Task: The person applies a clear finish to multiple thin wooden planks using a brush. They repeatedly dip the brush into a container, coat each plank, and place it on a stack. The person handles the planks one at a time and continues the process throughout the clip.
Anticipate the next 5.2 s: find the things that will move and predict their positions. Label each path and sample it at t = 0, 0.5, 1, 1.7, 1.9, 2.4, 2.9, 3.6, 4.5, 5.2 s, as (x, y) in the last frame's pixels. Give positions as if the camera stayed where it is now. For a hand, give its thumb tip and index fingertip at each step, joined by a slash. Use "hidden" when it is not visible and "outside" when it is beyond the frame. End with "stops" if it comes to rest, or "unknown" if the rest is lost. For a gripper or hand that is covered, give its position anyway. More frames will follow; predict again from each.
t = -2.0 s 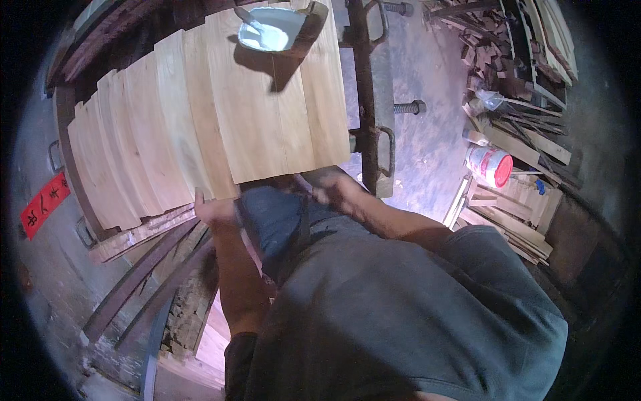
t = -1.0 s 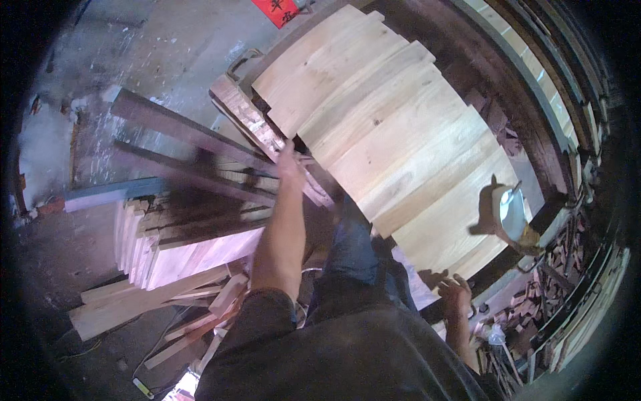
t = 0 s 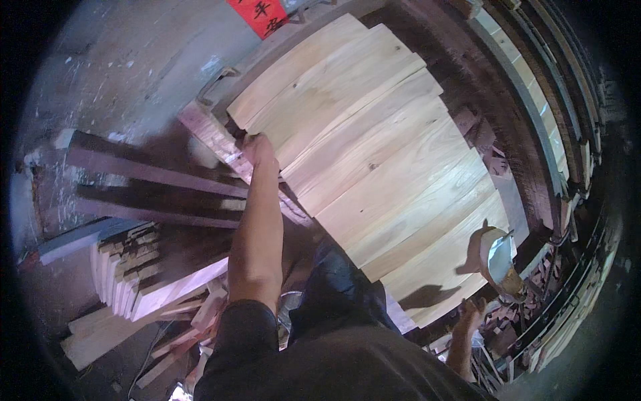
glue scoop container with handle: (500, 261) (500, 261) (497, 263) (477, 279) stops
small glue brush: (504, 241) (504, 241) (504, 241) (504, 241) (504, 241) (504, 241) (473, 270) (480, 272) (492, 274) (379, 324)
narrow pale wooden plank: (309, 72) (309, 72) (314, 71) (302, 46) (310, 30) (431, 257) (434, 260) (425, 281) (400, 272) (389, 275)
left hand: (260, 132)/(254, 127) (239, 123)/(241, 117) (255, 124)/(250, 124) (217, 84)/(209, 80) (194, 83)/(195, 80) (346, 294)/(354, 292) (359, 302)/(365, 301) (341, 315)/(336, 301) (332, 305)/(324, 289) (326, 299)/(320, 290)
right hand: (469, 303)/(481, 296) (499, 302)/(508, 294) (514, 291)/(522, 283) (485, 306)/(493, 295) (477, 307)/(490, 293) (485, 259)/(496, 237) (470, 269)/(476, 263) (484, 263)/(489, 262) (508, 275)/(504, 277) (404, 304)/(402, 300)

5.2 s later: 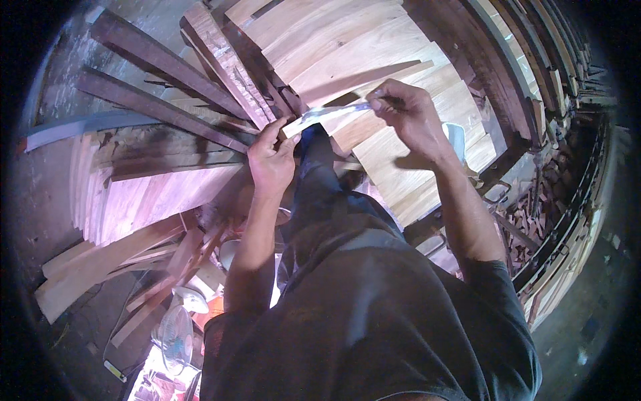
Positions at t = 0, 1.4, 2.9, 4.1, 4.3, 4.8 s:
small glue brush: (346, 108) (376, 83) (430, 67) (253, 119) (310, 119) (408, 119)
narrow pale wooden plank: (356, 96) (332, 88) (330, 89) (324, 90) (325, 88) (315, 19)
left hand: (294, 134)/(287, 120) (256, 140)/(250, 125) (253, 139)/(247, 124) (253, 137)/(252, 125) (255, 134)/(252, 122) (232, 67)/(238, 63)
right hand: (371, 101)/(369, 102) (401, 92)/(397, 84) (447, 77)/(442, 71) (288, 126)/(283, 120) (340, 128)/(338, 119) (432, 139)/(432, 134)

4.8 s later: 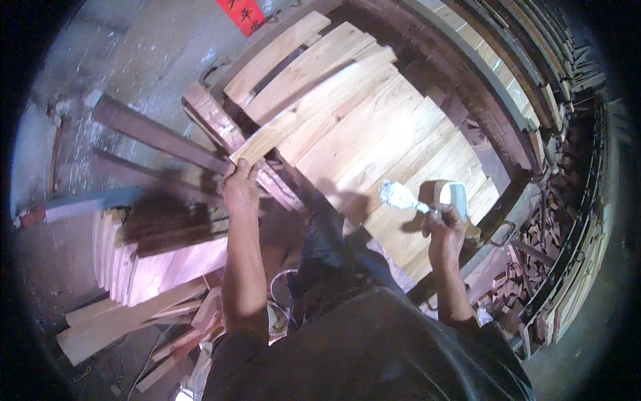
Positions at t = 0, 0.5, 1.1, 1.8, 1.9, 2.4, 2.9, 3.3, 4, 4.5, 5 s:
small glue brush: (409, 200) (393, 189) (377, 191) (378, 189) (376, 190) (373, 188) (376, 187) (379, 187) (438, 191) (459, 203) (463, 200)
narrow pale wooden plank: (311, 103) (282, 63) (287, 65) (287, 65) (284, 67) (284, 60) stops
wide pale wooden plank: (298, 70) (298, 70) (298, 70) (298, 70) (298, 70) (300, 71) (312, 60) (316, 58) (312, 34) (323, 135) (366, 185)
left hand: (240, 160)/(244, 152) (237, 112)/(236, 114) (240, 110)/(241, 115) (258, 112)/(252, 114) (254, 115)/(250, 116) (249, 113)/(248, 113) (264, 97)/(262, 102) (271, 91)/(265, 94) (250, 65)/(262, 67) (258, 173)/(246, 163) (267, 225)/(260, 215)
right hand: (432, 214)/(432, 209) (413, 198)/(414, 194) (399, 197)/(400, 193) (397, 196)/(399, 192) (396, 195)/(397, 191) (394, 194)/(394, 190) (395, 196)/(396, 190) (397, 196)/(398, 191) (458, 206)/(456, 205) (463, 200)/(461, 201) (482, 203)/(475, 205)

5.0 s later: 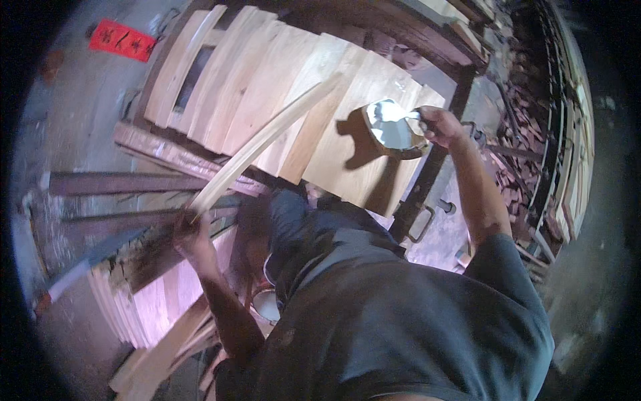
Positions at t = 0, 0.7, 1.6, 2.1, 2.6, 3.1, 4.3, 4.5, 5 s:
small glue brush: (401, 114) (226, 188) (326, 91) (327, 92) (190, 223) (320, 95) (311, 97) (322, 121) (326, 93)
wide pale wooden plank: (262, 138) (239, 176) (240, 164) (236, 167) (247, 154) (215, 186) (227, 174) (229, 170) (232, 172)
left hand: (203, 215)/(195, 209) (217, 212)/(200, 197) (209, 208)/(191, 195) (212, 207)/(197, 195) (211, 210)/(199, 201) (187, 243)/(173, 231) (185, 239)/(166, 235) stops
right hand: (422, 111)/(415, 115) (247, 155)/(249, 162) (349, 82)/(346, 77) (349, 89)/(348, 83) (217, 207)/(204, 200) (343, 102)/(341, 93) (333, 107)/(322, 113) (342, 130)/(334, 135) (344, 95)/(343, 89)

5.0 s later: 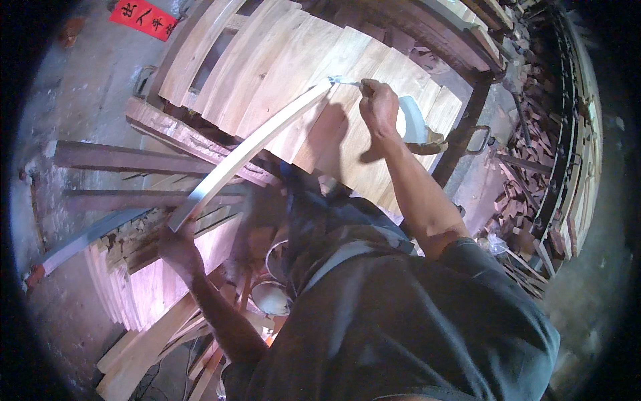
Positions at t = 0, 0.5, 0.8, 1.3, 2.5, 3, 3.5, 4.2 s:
small glue brush: (348, 83) (348, 86) (270, 137) (237, 174) (346, 119) (330, 126) (334, 126) (330, 101)
wide pale wooden plank: (250, 147) (247, 152) (240, 156) (236, 165) (214, 65) (218, 56) stops
left hand: (190, 218)/(174, 214) (191, 225)/(177, 218) (195, 223)/(180, 212) (201, 222)/(184, 210) (177, 133)/(183, 130) (186, 112)/(188, 112) (188, 108)/(193, 114) (197, 110)/(197, 112)
right hand: (366, 87)/(365, 81) (368, 91)/(366, 85) (295, 151)/(287, 143) (273, 171)/(267, 164) (369, 121)/(366, 124) (350, 125)/(350, 128) (351, 124)/(353, 126) (355, 99)/(351, 108)

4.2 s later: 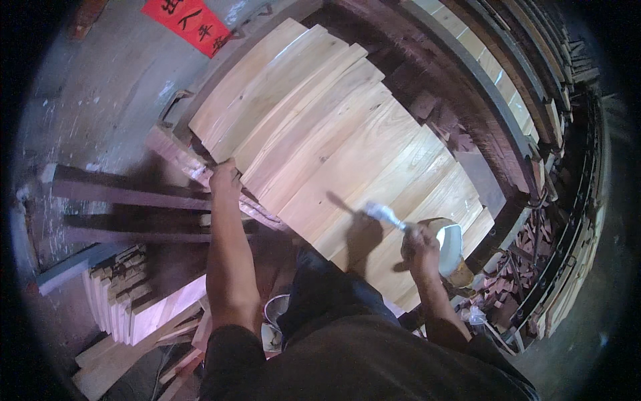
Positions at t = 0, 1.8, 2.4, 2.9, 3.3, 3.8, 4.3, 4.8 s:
small glue brush: (389, 217) (496, 186) (448, 224) (459, 231) (385, 302) (358, 292) (383, 268) (358, 288)
slim curved wooden plank: (295, 100) (323, 221) (391, 323) (366, 319) (346, 338) (327, 331) (342, 327) (351, 324)
left hand: (233, 158)/(232, 158) (212, 266)/(208, 255) (262, 321)/(249, 308) (270, 318)/(249, 308) (286, 329)/(264, 317) (281, 323)/(252, 306) (276, 320)/(246, 305) (267, 316)/(233, 302)
right hand: (415, 226)/(406, 229) (509, 211)/(503, 205) (457, 228)/(456, 222) (481, 235)/(473, 236) (430, 300)/(421, 289) (395, 286)/(390, 278) (407, 280)/(407, 271) (387, 298)/(380, 290)

